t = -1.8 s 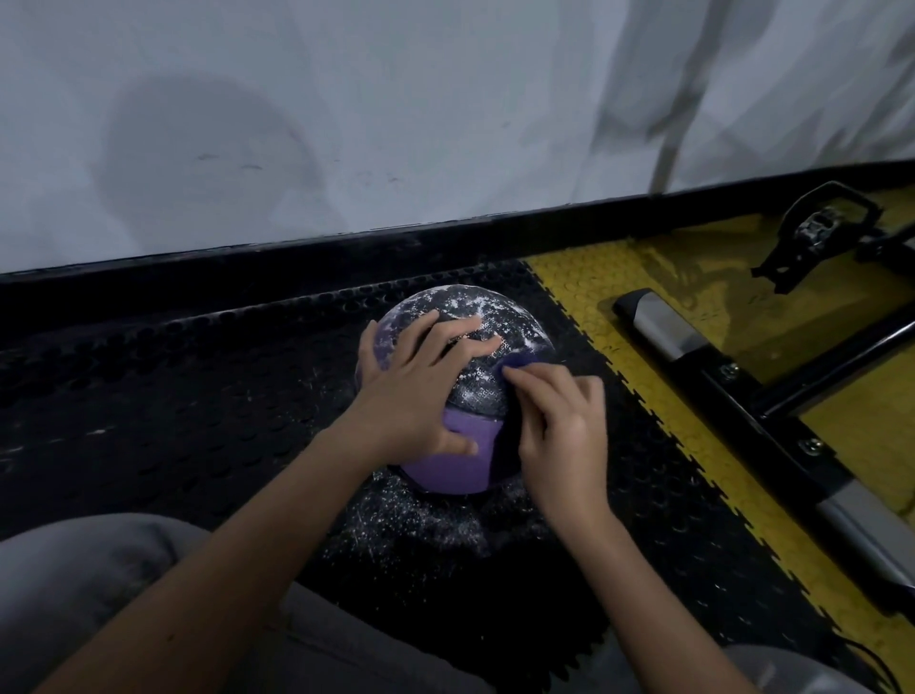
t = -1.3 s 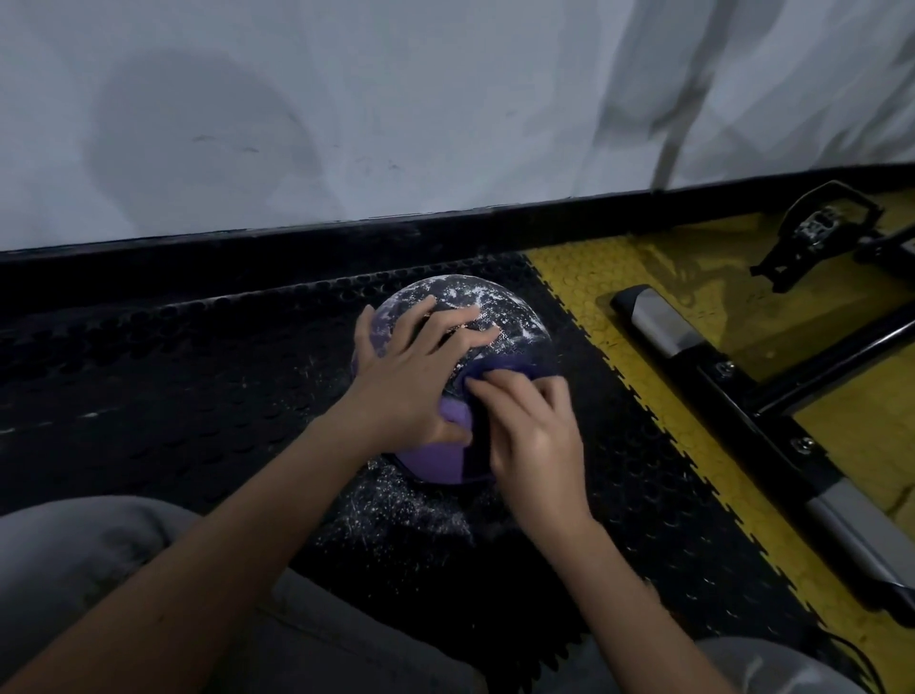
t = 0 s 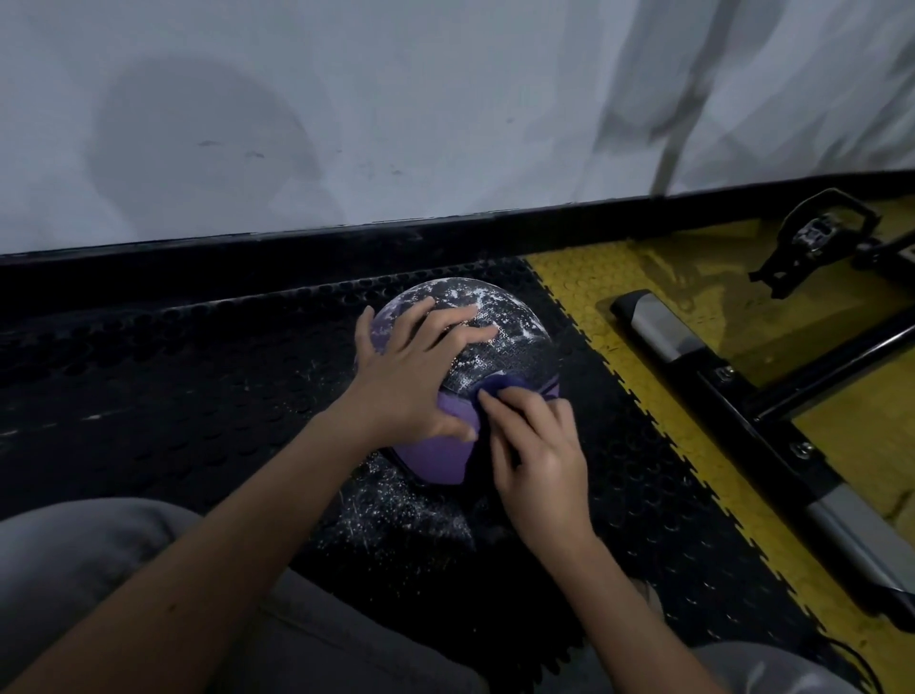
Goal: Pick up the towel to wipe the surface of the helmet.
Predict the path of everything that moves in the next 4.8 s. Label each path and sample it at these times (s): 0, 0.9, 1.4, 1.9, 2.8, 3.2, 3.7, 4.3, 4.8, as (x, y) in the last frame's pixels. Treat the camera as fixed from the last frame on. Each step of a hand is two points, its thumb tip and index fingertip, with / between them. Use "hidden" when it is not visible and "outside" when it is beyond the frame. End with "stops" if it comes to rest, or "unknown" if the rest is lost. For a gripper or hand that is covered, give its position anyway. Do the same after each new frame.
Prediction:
dark blue towel: (492, 406) (535, 415) (523, 408) (519, 405) (536, 400) (542, 403) (547, 416) (518, 393) (488, 405)
left hand: (482, 436)/(498, 323) (453, 426)/(465, 303) (457, 427)/(465, 311) (467, 426)/(465, 311) (473, 430)/(467, 313) stops
right hand: (498, 415)/(487, 388) (546, 391)/(542, 370) (536, 389)/(529, 365) (534, 391)/(524, 368) (552, 377)/(544, 355) (556, 364)/(544, 346) (554, 394)/(557, 356) (537, 398)/(525, 361) (517, 412)/(490, 382)

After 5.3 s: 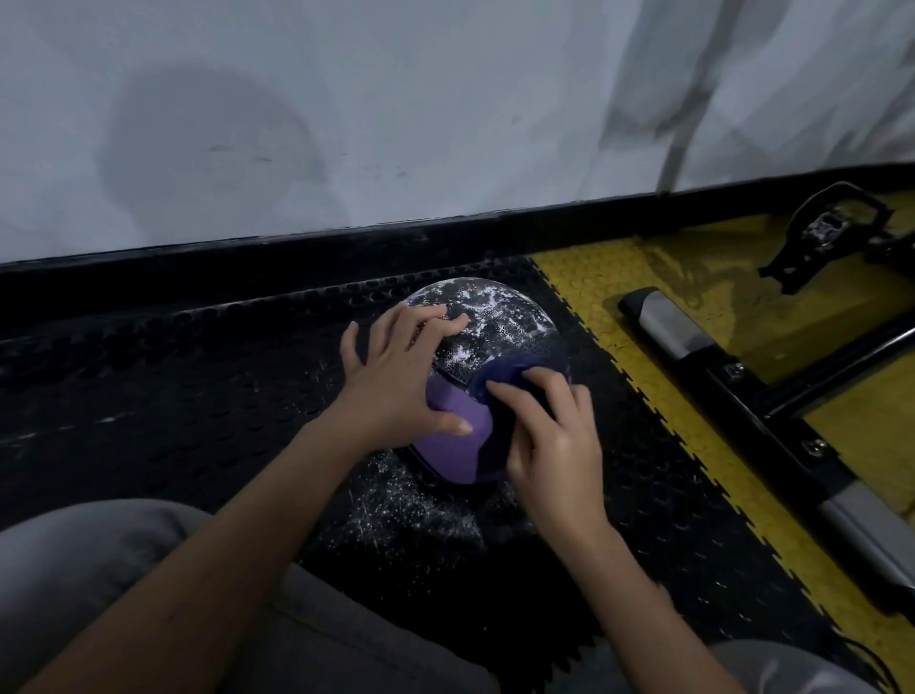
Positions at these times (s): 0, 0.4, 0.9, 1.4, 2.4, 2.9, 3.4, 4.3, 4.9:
purple and black helmet-like ball: (463, 381) (464, 381) (464, 381) (469, 380) (467, 382) (468, 384) (474, 384) (479, 383) (484, 383)
dark blue towel: (497, 403) (491, 403) (492, 401) (541, 387) (544, 387) (518, 389) (541, 388) (548, 394) (511, 395)
left hand: (475, 426)/(470, 311) (478, 426)/(474, 313) (477, 427)/(469, 315) (483, 426)/(474, 313) (497, 409)/(495, 310) (494, 411)/(491, 316) (496, 408)/(389, 317) (475, 392)/(400, 324) (477, 390)/(398, 327)
right hand: (524, 413)/(499, 381) (509, 403)/(492, 376) (511, 401)/(493, 374) (560, 375)/(544, 348) (566, 377)/(545, 357) (536, 385)/(519, 362) (561, 377)/(546, 351) (566, 386)/(559, 356) (530, 399)/(515, 369)

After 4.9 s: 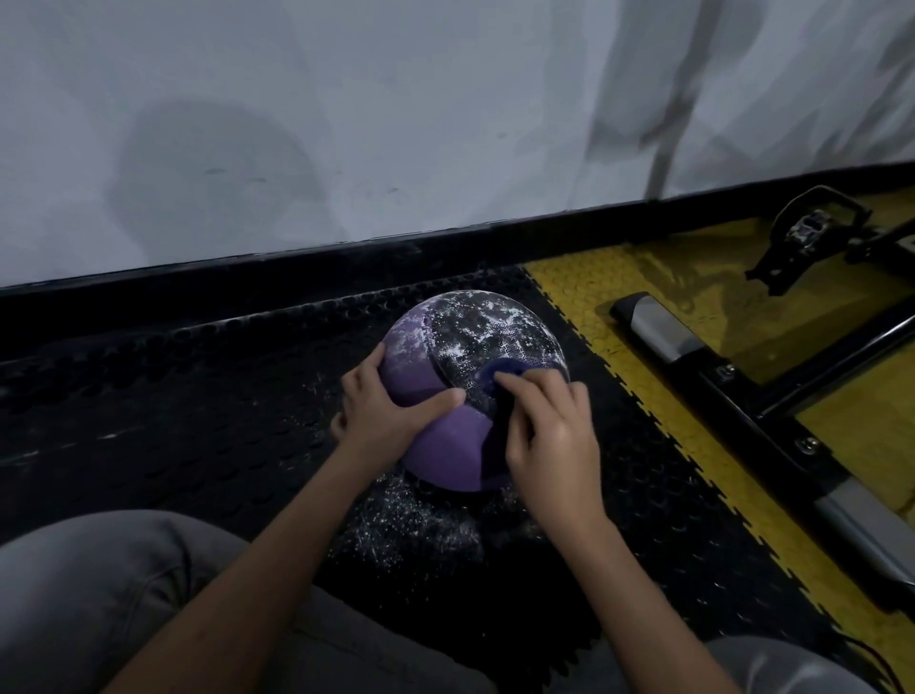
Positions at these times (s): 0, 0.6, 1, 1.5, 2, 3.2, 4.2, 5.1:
purple and black helmet-like ball: (475, 389) (480, 388) (490, 386) (491, 385) (493, 388) (498, 399) (481, 400) (464, 390)
dark blue towel: (500, 401) (558, 396) (519, 403) (550, 396) (559, 391) (561, 411) (544, 403) (545, 384)
left hand: (467, 396)/(391, 337) (465, 393)/(401, 339) (480, 393)/(427, 345) (464, 371)/(416, 337) (483, 396)/(423, 340) (485, 408)/(416, 344) (472, 416)/(402, 360) (471, 409)/(380, 355)
right hand: (519, 404)/(504, 375) (575, 386)/(560, 361) (538, 399)/(521, 372) (570, 389)/(555, 361) (579, 380)/(562, 351) (586, 408)/(567, 380) (562, 400)/(547, 369) (567, 383)/(545, 356)

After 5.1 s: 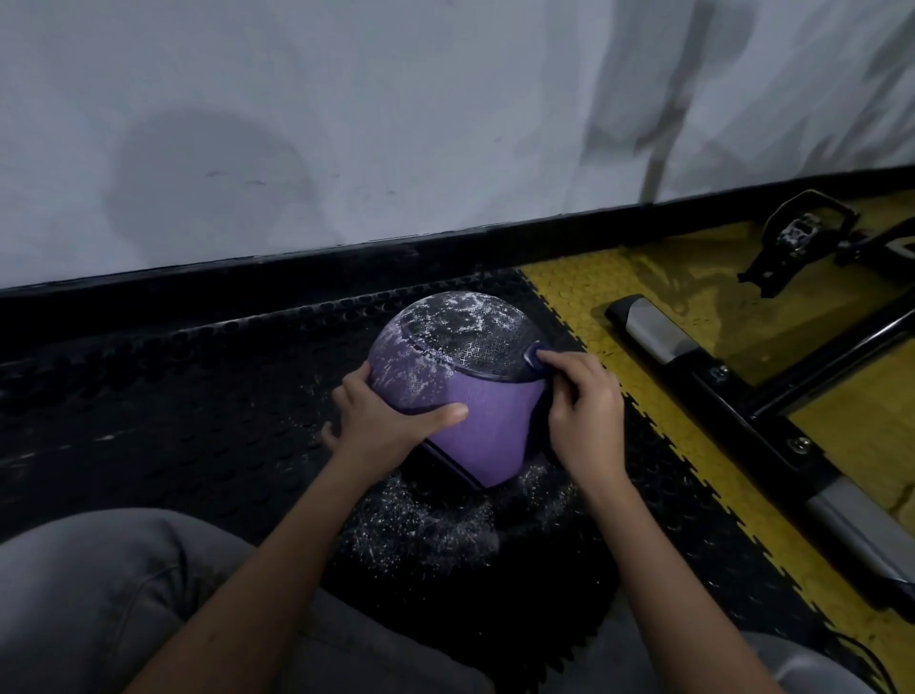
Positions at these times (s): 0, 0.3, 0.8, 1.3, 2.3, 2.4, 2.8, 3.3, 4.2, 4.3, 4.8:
purple and black helmet-like ball: (460, 391) (462, 391) (464, 389) (472, 390) (481, 393) (479, 394) (479, 400) (489, 391) (488, 385) (490, 387) (503, 398)
dark blue towel: (540, 385) (496, 396) (522, 387) (521, 386) (564, 375) (561, 376) (536, 403) (555, 398) (527, 400) (529, 403) (583, 412)
left hand: (468, 409)/(377, 357) (466, 407)/(375, 357) (475, 404)/(377, 354) (493, 411)/(392, 352) (497, 408)/(430, 318) (497, 407)/(425, 320) (489, 421)/(414, 333) (493, 395)/(423, 322) (490, 404)/(409, 331) (496, 412)/(414, 334) (529, 437)/(443, 349)
right hand: (562, 384)/(540, 357) (512, 394)/(491, 372) (539, 376)/(516, 355) (541, 378)/(520, 354) (573, 379)/(549, 364) (574, 380)/(548, 360) (550, 413)/(526, 390) (570, 411)/(551, 387) (539, 405)/(523, 384) (543, 412)/(526, 391) (601, 408)/(585, 381)

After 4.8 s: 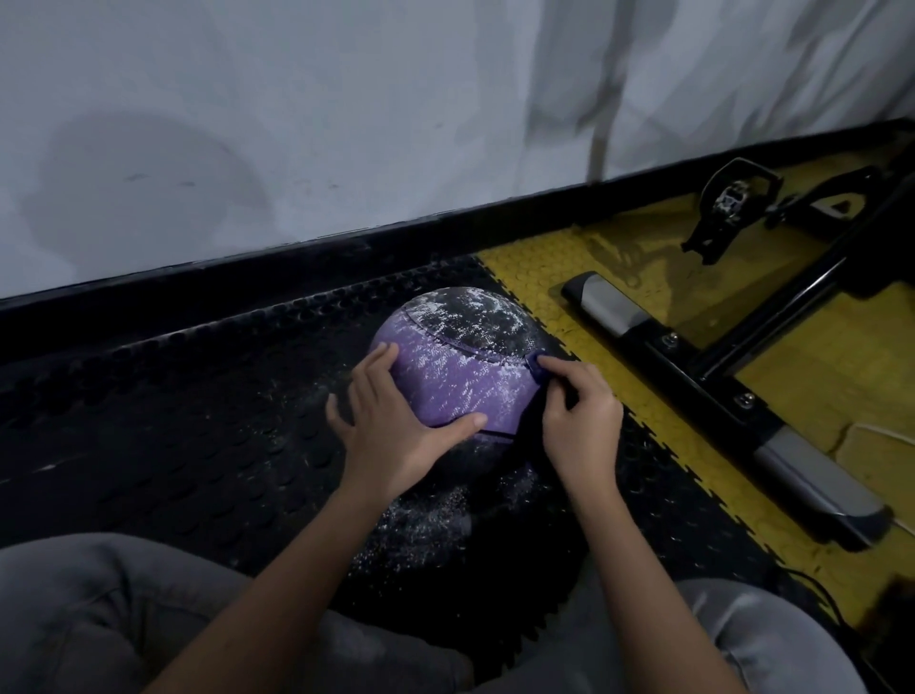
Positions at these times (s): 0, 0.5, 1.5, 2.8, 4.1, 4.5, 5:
purple and black helmet-like ball: (457, 384) (454, 382) (445, 372) (440, 367) (424, 403) (421, 405) (408, 410)
dark blue towel: (538, 389) (523, 387) (498, 387) (522, 348) (486, 414) (495, 403) (478, 415)
left hand: (485, 419)/(395, 341) (466, 416)/(379, 337) (443, 375)/(361, 324) (461, 380)/(369, 326) (425, 403)/(348, 349) (422, 405)/(340, 342) (443, 423)/(429, 319)
right hand: (554, 384)/(536, 359) (535, 395)/(519, 372) (511, 403)/(495, 375) (537, 340)/(517, 323) (499, 424)/(481, 398) (509, 408)/(495, 392) (495, 431)/(471, 392)

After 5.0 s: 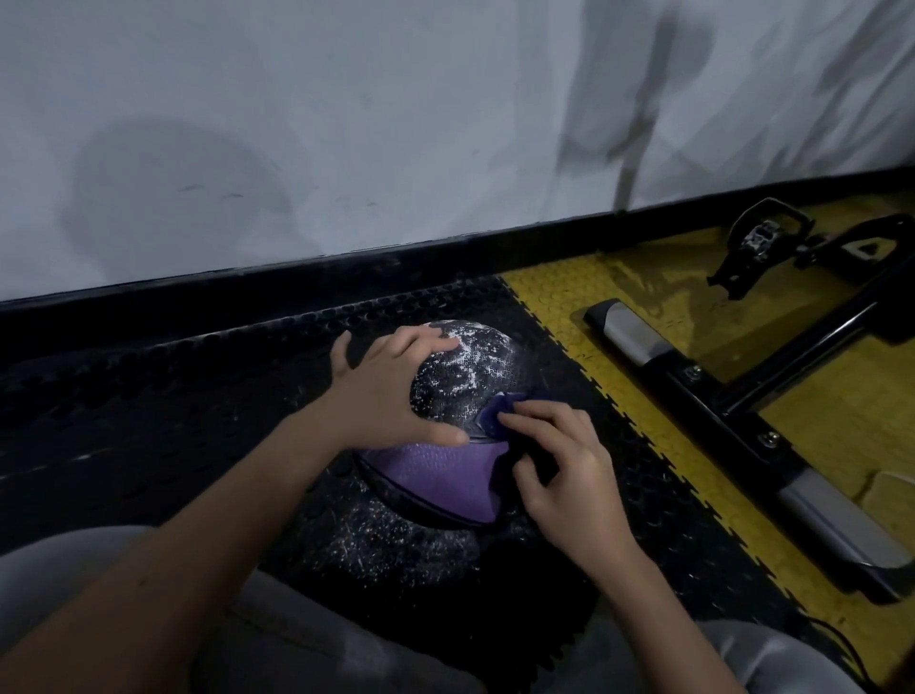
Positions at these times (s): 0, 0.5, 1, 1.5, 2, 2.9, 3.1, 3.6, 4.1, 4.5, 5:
purple and black helmet-like ball: (440, 426) (444, 422) (441, 421) (444, 420) (448, 420) (447, 420) (444, 421) (447, 420) (435, 430) (427, 433) (415, 439)
dark blue towel: (508, 436) (489, 426) (499, 417) (514, 409) (526, 404) (513, 413) (510, 410) (540, 408) (487, 455) (522, 443) (497, 452)
left hand: (476, 442)/(464, 338) (475, 437)/(465, 337) (476, 438)/(466, 338) (473, 449)/(466, 338) (475, 458)/(472, 339) (473, 458)/(471, 339) (470, 458)/(466, 340) (469, 457)/(469, 340) (406, 457)/(438, 342) (427, 430)/(436, 356) (445, 456)/(438, 336)
right hand: (524, 454)/(502, 413) (504, 438)/(489, 410) (515, 417)/(499, 397) (529, 406)/(512, 386) (543, 401)/(526, 381) (527, 415)/(505, 392) (528, 408)/(501, 391) (553, 386)/(527, 369) (504, 434)/(478, 412) (538, 422)/(517, 396) (514, 434)/(496, 408)

